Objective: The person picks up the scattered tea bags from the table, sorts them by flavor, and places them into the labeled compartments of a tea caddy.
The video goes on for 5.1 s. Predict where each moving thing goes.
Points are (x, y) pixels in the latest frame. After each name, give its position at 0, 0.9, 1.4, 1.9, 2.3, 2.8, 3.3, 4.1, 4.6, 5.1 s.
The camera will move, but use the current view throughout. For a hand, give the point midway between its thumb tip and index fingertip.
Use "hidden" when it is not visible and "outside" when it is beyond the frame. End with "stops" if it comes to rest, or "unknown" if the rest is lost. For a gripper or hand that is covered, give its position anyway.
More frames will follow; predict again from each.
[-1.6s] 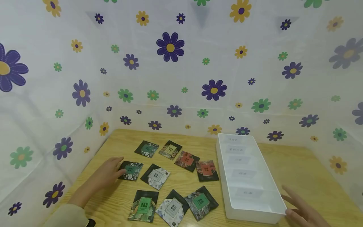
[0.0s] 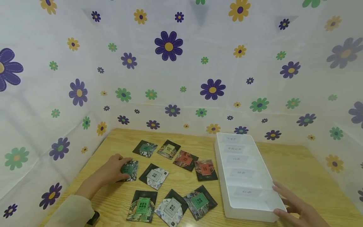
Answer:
dark teal tea bag: (128, 170) (123, 170) (127, 161) (141, 153) (153, 146) (174, 140) (196, 140) (220, 138) (231, 140) (235, 147)
left hand: (135, 166) (131, 162) (133, 151) (141, 142) (154, 134) (174, 128) (193, 128) (214, 129) (225, 132) (229, 140)

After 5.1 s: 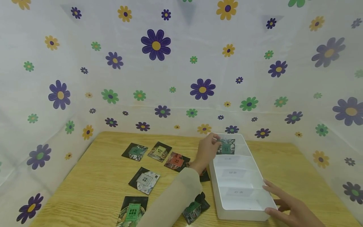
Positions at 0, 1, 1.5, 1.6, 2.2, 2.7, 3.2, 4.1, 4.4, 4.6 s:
left hand: (220, 140) (218, 142) (205, 136) (200, 134) (169, 131) (149, 135) (139, 140) (140, 147) stops

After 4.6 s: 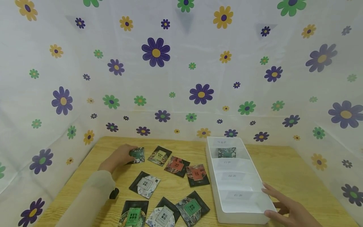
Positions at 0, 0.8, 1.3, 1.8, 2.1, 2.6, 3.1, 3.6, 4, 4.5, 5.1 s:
dark teal tea bag: (137, 155) (132, 157) (129, 159) (126, 161) (128, 155) (142, 143) (163, 139) (187, 141) (202, 141) (215, 141) (225, 147)
left hand: (139, 151) (134, 151) (133, 148) (132, 148) (131, 142) (142, 132) (160, 128) (183, 131) (195, 132) (208, 134) (215, 139)

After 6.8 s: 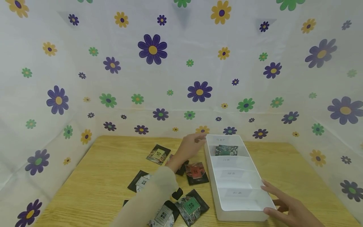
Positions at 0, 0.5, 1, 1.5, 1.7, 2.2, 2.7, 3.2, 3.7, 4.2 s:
left hand: (206, 136) (188, 139) (167, 145) (153, 152) (150, 155) (142, 168) (136, 185) (140, 204) (143, 203) (141, 201)

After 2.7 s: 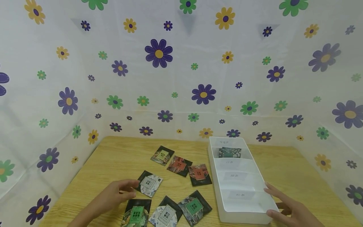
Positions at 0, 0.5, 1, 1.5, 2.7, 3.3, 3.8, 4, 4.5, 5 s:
bright green tea bag: (137, 214) (136, 214) (137, 210) (136, 208) (133, 215) (132, 216) (126, 216) (131, 205) (164, 170) (180, 157)
left hand: (141, 185) (144, 203) (147, 202) (145, 200) (136, 206) (143, 206) (141, 205) (147, 189) (165, 156) (177, 142)

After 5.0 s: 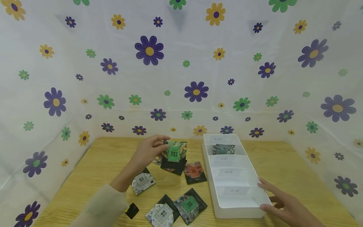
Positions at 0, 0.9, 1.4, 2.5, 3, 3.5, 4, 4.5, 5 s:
bright green tea bag: (174, 156) (194, 135) (202, 129) (217, 138) stops
left hand: (171, 141) (187, 127) (195, 124) (209, 132) (211, 136) (208, 133) (190, 132) (164, 138) (154, 148)

